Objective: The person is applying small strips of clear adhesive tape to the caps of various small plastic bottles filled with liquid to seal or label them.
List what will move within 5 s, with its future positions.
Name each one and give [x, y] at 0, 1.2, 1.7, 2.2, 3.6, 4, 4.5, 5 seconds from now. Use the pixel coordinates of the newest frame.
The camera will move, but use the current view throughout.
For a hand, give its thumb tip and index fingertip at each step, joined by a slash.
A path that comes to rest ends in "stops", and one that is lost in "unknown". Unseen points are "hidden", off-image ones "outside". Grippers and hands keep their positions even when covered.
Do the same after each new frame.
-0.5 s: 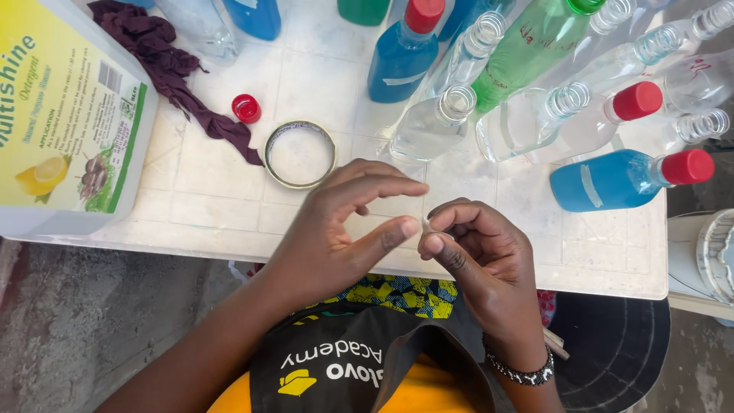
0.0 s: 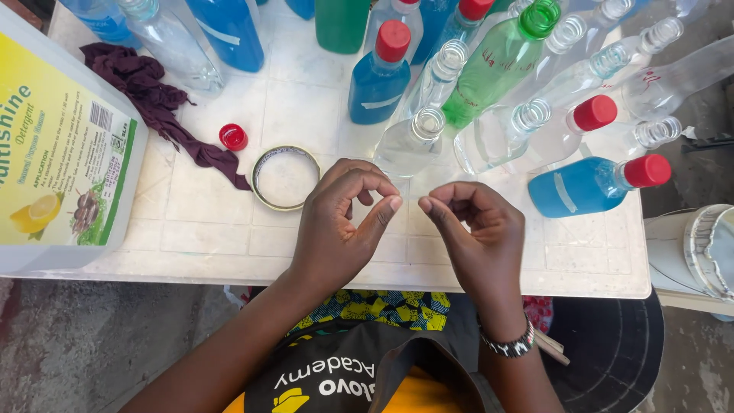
small strip of clear tape: [409, 200] [415, 167] [412, 160] [406, 157] hidden hidden hidden hidden
left hand: [396, 196]/[394, 193] [397, 165]/[379, 142] [402, 166]/[390, 126] [384, 155]/[389, 119] [382, 151]/[392, 120] [381, 151]/[393, 119] [364, 142]/[388, 123] [437, 163]/[431, 124]
right hand: [422, 200]/[432, 200] [432, 168]/[457, 152] [425, 165]/[441, 136] [432, 163]/[443, 137] [432, 175]/[439, 150] [432, 175]/[440, 150] [443, 184]/[443, 150] [445, 186]/[445, 152]

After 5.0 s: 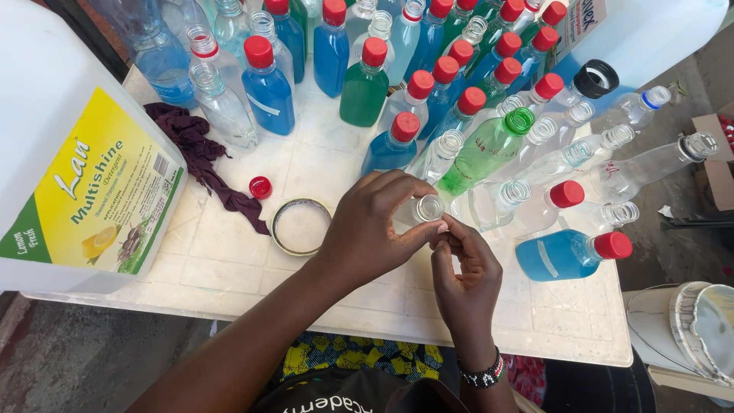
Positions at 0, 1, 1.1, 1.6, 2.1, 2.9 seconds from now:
small clear uncapped bottle: [415, 213] [336, 98] [336, 97] [335, 101] [308, 64] hidden
red-capped bottle of green liquid: [365, 88] [365, 88] [365, 88] [365, 88] [371, 104] [344, 174]
left hand: [437, 225]/[434, 194] [338, 84]/[336, 53] [320, 75]/[329, 58] [314, 68]/[325, 36] [371, 98]/[384, 58] [334, 168]/[342, 155]
right hand: [443, 245]/[444, 216] [425, 279]/[413, 258] [424, 279]/[412, 257] [418, 284]/[408, 261] [417, 287]/[405, 267] [422, 288]/[412, 268]

